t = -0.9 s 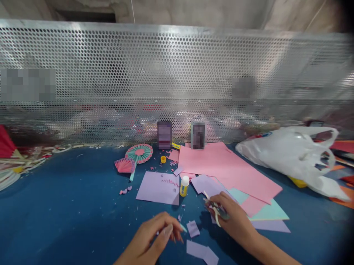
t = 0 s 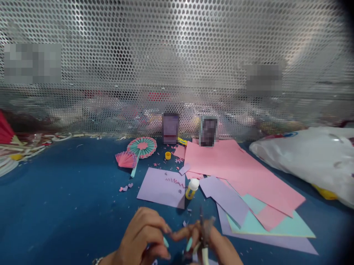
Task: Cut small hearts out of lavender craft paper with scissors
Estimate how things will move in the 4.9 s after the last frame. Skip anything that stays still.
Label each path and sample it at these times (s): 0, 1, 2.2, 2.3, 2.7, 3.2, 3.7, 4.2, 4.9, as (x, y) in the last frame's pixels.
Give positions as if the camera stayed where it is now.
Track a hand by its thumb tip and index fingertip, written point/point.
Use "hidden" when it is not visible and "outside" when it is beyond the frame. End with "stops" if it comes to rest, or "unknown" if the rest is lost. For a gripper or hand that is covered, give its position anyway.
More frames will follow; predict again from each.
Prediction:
white-handled scissors: hidden (182, 164) (187, 198) (188, 198) (187, 202) (182, 212) (186, 218) (189, 229) (189, 228)
yellow glue stick: (192, 189) (173, 163) stops
small lavender paper heart cutout: hidden hidden (176, 196) (176, 195) (170, 189) (168, 187) (172, 197) (177, 213) (177, 214)
left hand: (167, 253)/(167, 246) (157, 189)/(156, 188) (176, 192)/(177, 187) (174, 192)/(177, 189) (169, 189)/(170, 194) (168, 186)/(167, 192) (172, 197)/(173, 194) (180, 217)/(181, 213) (182, 219)/(180, 213)

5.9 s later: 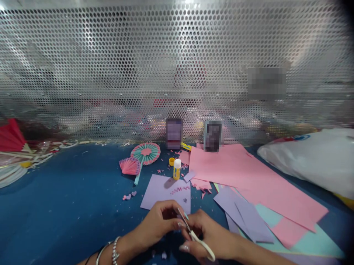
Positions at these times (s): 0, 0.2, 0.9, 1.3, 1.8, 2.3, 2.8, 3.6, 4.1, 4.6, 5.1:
left hand: (187, 225)/(184, 219) (187, 225)/(184, 220) (188, 228)/(187, 224) (188, 227)/(187, 223) (187, 228)/(186, 220) (187, 224)/(186, 220) (187, 226)/(184, 221) (187, 224)/(184, 219) (187, 223)/(185, 220) (187, 219)/(187, 222) (186, 218)/(188, 221)
right hand: (183, 254)/(193, 246) (182, 257)/(193, 246) (186, 261)/(187, 256) (183, 256)/(192, 249) (183, 249)/(192, 246) (185, 254)/(193, 249) (183, 252)/(193, 247) (183, 244)/(193, 246) (182, 243)/(193, 246) (185, 250)/(192, 247) (182, 239)/(194, 244)

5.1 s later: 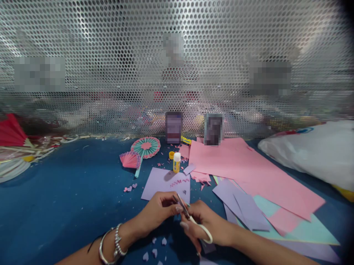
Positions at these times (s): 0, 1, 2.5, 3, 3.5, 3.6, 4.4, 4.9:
white-handled scissors: (192, 219) (192, 220) (192, 218) (193, 216) (193, 211) (192, 210) (190, 214) (197, 210)
small lavender paper heart cutout: (179, 206) (180, 206) (181, 207) (180, 204) (181, 201) (181, 200) (177, 197) (171, 190)
left hand: (185, 208)/(187, 211) (186, 208)/(188, 212) (186, 212)/(186, 210) (185, 206)/(189, 209) (183, 204)/(181, 192) (183, 203)/(179, 200) (177, 196)/(175, 210) (171, 189)/(171, 202)
right hand: (181, 227)/(192, 232) (182, 230)/(192, 232) (182, 230)/(192, 232) (184, 224)/(191, 229) (181, 216)/(186, 222) (180, 215)/(185, 220) (180, 222)/(187, 224) (186, 218)/(193, 220)

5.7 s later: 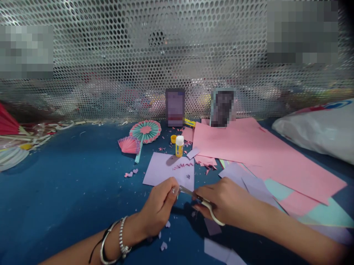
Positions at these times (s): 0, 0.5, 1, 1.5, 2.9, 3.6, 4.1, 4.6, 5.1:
white-handled scissors: (202, 202) (203, 202) (202, 203) (198, 211) (194, 210) (198, 213) (195, 214) (195, 220) (196, 219)
small lavender paper heart cutout: (178, 187) (178, 188) (177, 189) (174, 186) (180, 186) (179, 187) (180, 189) (181, 201) (179, 202)
left hand: (176, 188)/(176, 200) (177, 187)/(176, 201) (176, 188)/(176, 202) (173, 184)/(173, 198) (179, 186)/(179, 197) (177, 189)/(178, 199) (177, 190)/(180, 198) (176, 204)/(184, 206) (176, 205)/(187, 204)
right hand: (201, 202)/(203, 203) (202, 200)/(203, 203) (199, 202)/(200, 204) (188, 216)/(191, 219) (180, 216)/(189, 218) (183, 221)/(191, 221) (183, 223)/(190, 223) (186, 219)/(192, 220) (190, 215)/(196, 221)

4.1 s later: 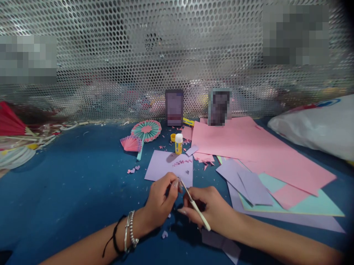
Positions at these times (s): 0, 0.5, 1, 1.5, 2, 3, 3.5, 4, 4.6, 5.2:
white-handled scissors: (193, 203) (193, 208) (194, 207) (199, 194) (201, 195) (201, 179) stops
small lavender paper heart cutout: (180, 182) (180, 192) (179, 193) (179, 190) (176, 183) (179, 183) (188, 194) (188, 195) (189, 196) (189, 199)
left hand: (176, 183)/(179, 190) (176, 195)/(183, 197) (176, 196)/(185, 195) (174, 191)/(182, 194) (172, 182)/(178, 189) (176, 183)/(178, 191) (183, 197)/(183, 202) (183, 198)/(182, 204) (185, 200)/(184, 204) (185, 203)/(184, 206)
right hand: (182, 212)/(189, 213) (185, 209)/(191, 210) (189, 205)/(194, 211) (191, 194)/(194, 194) (198, 199)/(199, 195) (225, 187)/(193, 179) (189, 188)/(198, 210) (190, 192)/(194, 207) (191, 193)/(194, 206) (191, 197)/(196, 208)

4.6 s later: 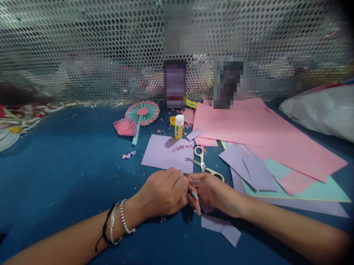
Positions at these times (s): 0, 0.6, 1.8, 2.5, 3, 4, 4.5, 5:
small lavender paper heart cutout: (189, 183) (189, 186) (188, 183) (185, 183) (185, 183) (186, 193) (187, 191) (187, 189)
left hand: (184, 187)/(182, 191) (184, 190)/(183, 192) (184, 185)/(184, 191) (188, 181)/(184, 194) (189, 180)/(185, 191) (181, 192)/(181, 197) (181, 189)/(181, 195) (182, 186)/(177, 192)
right hand: (192, 180)/(195, 194) (192, 185)/(196, 196) (188, 185)/(190, 196) (187, 187)/(188, 203) (189, 189)/(188, 205) (187, 194)/(190, 206) (190, 193)/(192, 208) (192, 192)/(192, 205)

